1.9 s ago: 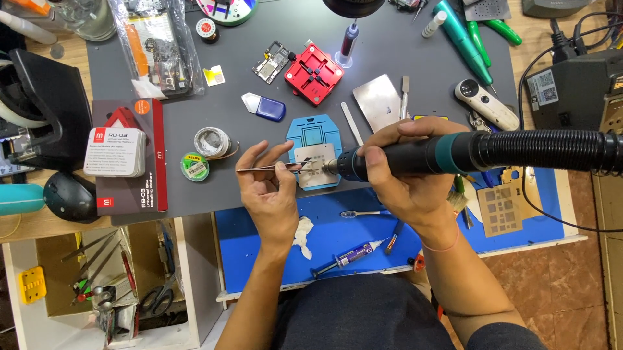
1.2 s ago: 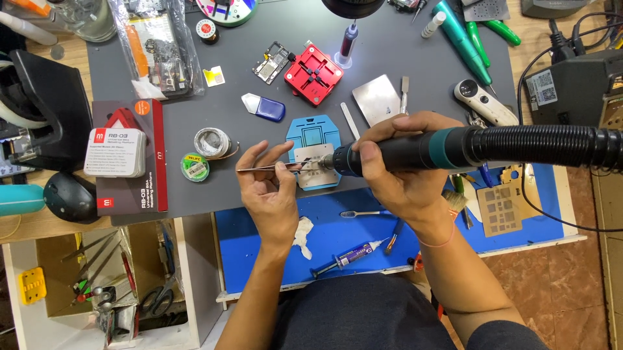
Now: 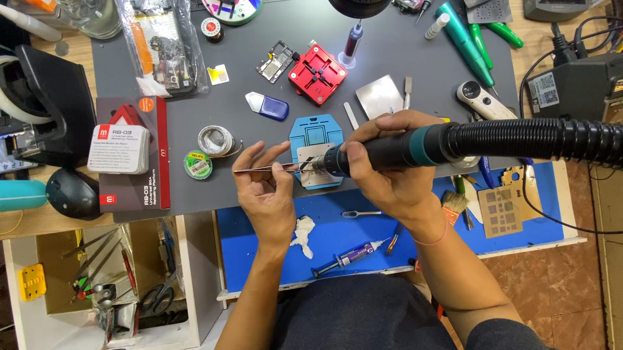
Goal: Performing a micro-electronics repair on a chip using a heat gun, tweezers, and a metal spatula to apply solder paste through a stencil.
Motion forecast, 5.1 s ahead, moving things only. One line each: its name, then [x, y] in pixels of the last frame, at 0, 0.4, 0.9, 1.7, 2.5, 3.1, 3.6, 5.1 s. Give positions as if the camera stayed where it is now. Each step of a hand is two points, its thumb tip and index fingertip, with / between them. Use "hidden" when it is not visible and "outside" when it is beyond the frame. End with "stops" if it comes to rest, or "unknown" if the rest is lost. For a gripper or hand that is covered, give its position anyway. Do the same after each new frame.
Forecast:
black and teal hot air gun: [401, 150] [399, 149] [398, 149] [398, 149] [409, 151] [415, 154] stops
right hand: [352, 146]/[384, 126] [351, 146]/[383, 126] [350, 146]/[382, 126] [350, 145]/[382, 126] [359, 144]/[395, 125] [364, 147]/[401, 127] [365, 150]/[401, 132] [365, 145]/[397, 125]

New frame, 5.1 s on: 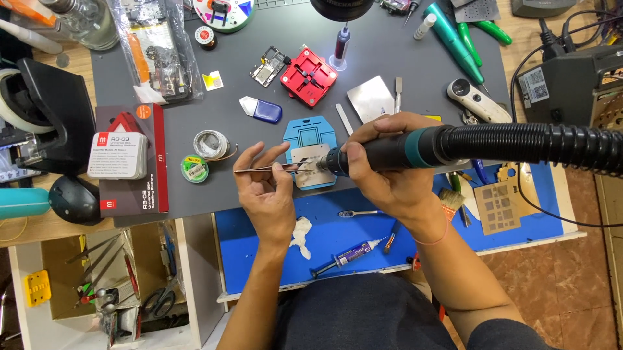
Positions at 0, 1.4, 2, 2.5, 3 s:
black and teal hot air gun: [397, 153] [393, 155] [471, 150] [547, 127] [566, 118]
right hand: [349, 143]/[379, 122] [346, 148]/[374, 128] [417, 129]/[469, 115] [584, 96]/[579, 110] outside/[584, 108]

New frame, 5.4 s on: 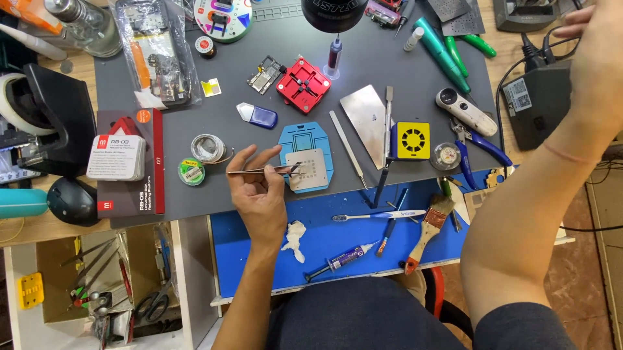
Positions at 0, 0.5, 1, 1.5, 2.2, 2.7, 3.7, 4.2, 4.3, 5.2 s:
curved metal tweezers: [262, 171] [257, 174] [262, 172] [265, 171] [256, 174] [249, 197] [373, 212] [374, 209] [373, 209] [356, 206]
left hand: [272, 168]/[256, 151] [268, 170]/[251, 153] [274, 170]/[258, 153] [276, 169]/[261, 152] [266, 170]/[249, 153] [259, 194]/[242, 179] [308, 201]/[284, 128] [306, 197]/[290, 130] [305, 196]/[288, 132] [307, 193]/[292, 146]
right hand: [608, 5]/[560, 23] [534, 70]/[555, 43] [487, 109]/[501, 86] [484, 120]/[498, 95] [478, 124]/[491, 100] [365, 198]/[363, 174] [357, 203]/[353, 193] [360, 200]/[356, 187] [361, 199]/[357, 186] [344, 204]/[342, 193]

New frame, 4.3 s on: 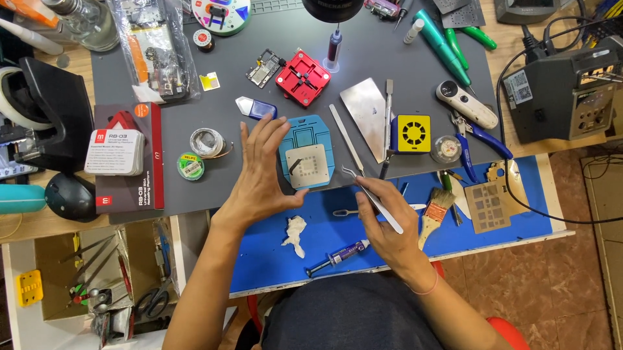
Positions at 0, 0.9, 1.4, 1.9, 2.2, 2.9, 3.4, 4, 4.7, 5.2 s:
curved metal tweezers: [375, 202] [357, 199] [358, 198] [358, 198] [362, 193] [359, 192] stops
left hand: [306, 190]/[288, 125] [308, 187]/[292, 139] [308, 187]/[293, 137] [309, 188]/[293, 143] [308, 188]/[293, 141] [308, 188]/[294, 143] [308, 187]/[294, 143] [308, 189]/[296, 140] [300, 189]/[293, 165] [298, 189]/[292, 177]
right hand: [362, 192]/[358, 179] [345, 198]/[343, 186] [348, 197]/[345, 185] [347, 196]/[343, 182] [349, 193]/[349, 182] [346, 189]/[345, 182] [349, 189]/[347, 182] [348, 189]/[346, 179] [350, 188]/[348, 178] [346, 190]/[344, 180]

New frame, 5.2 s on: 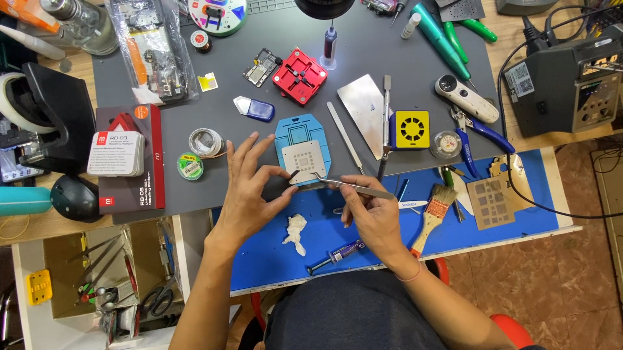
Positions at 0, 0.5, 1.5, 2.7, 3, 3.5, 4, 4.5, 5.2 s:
curved metal tweezers: [354, 188] [347, 192] [351, 191] [355, 192] [356, 192] [357, 194] [358, 198] [370, 197] [430, 200]
blue reballing holder with metal stencil: [303, 150] [303, 150] [303, 150] [301, 137] [303, 138] [302, 138] [302, 140] [304, 144] [305, 151]
small thin black piece: [292, 175] [284, 183] hidden [245, 165] stops
left hand: [296, 187]/[289, 175] [289, 189]/[283, 178] [275, 148]/[279, 126] [265, 143]/[279, 123] [265, 144]/[279, 126] [264, 144]/[279, 127] [262, 145]/[280, 126] [270, 146]/[284, 130] [277, 144]/[279, 136]
right hand: [343, 187]/[341, 178] [334, 192]/[331, 183] [348, 199]/[337, 180] [355, 198]/[343, 169] [356, 198]/[344, 169] [356, 201]/[345, 171] [357, 206]/[346, 175] [370, 206]/[362, 172] [449, 207]/[410, 192]

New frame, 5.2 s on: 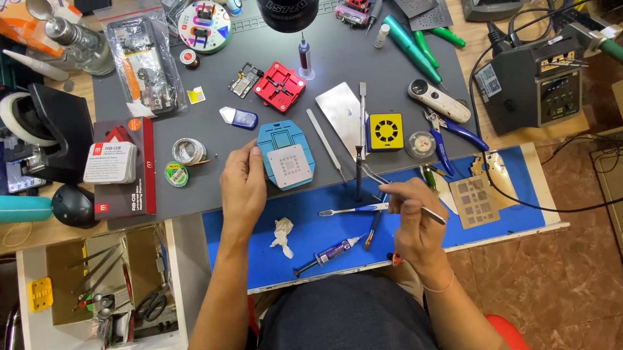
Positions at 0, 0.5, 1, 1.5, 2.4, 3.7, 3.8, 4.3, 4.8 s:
curved metal tweezers: [406, 197] [332, 231] [341, 236] stops
purple flux syringe: [332, 253] [332, 253] [332, 253] [332, 253] [324, 216] [328, 137] stops
left hand: [255, 148]/[260, 141] [258, 145]/[261, 146] [294, 331]/[283, 332] [233, 244]/[234, 225] [215, 167]/[228, 155] [284, 188]/[264, 143] stops
right hand: [411, 199]/[379, 188] [336, 238]/[328, 234] [373, 204]/[368, 193] [370, 216]/[365, 211] [321, 241]/[307, 207] [330, 118]/[323, 156] [331, 117]/[323, 155] [331, 118]/[324, 156] [326, 118]/[320, 155]

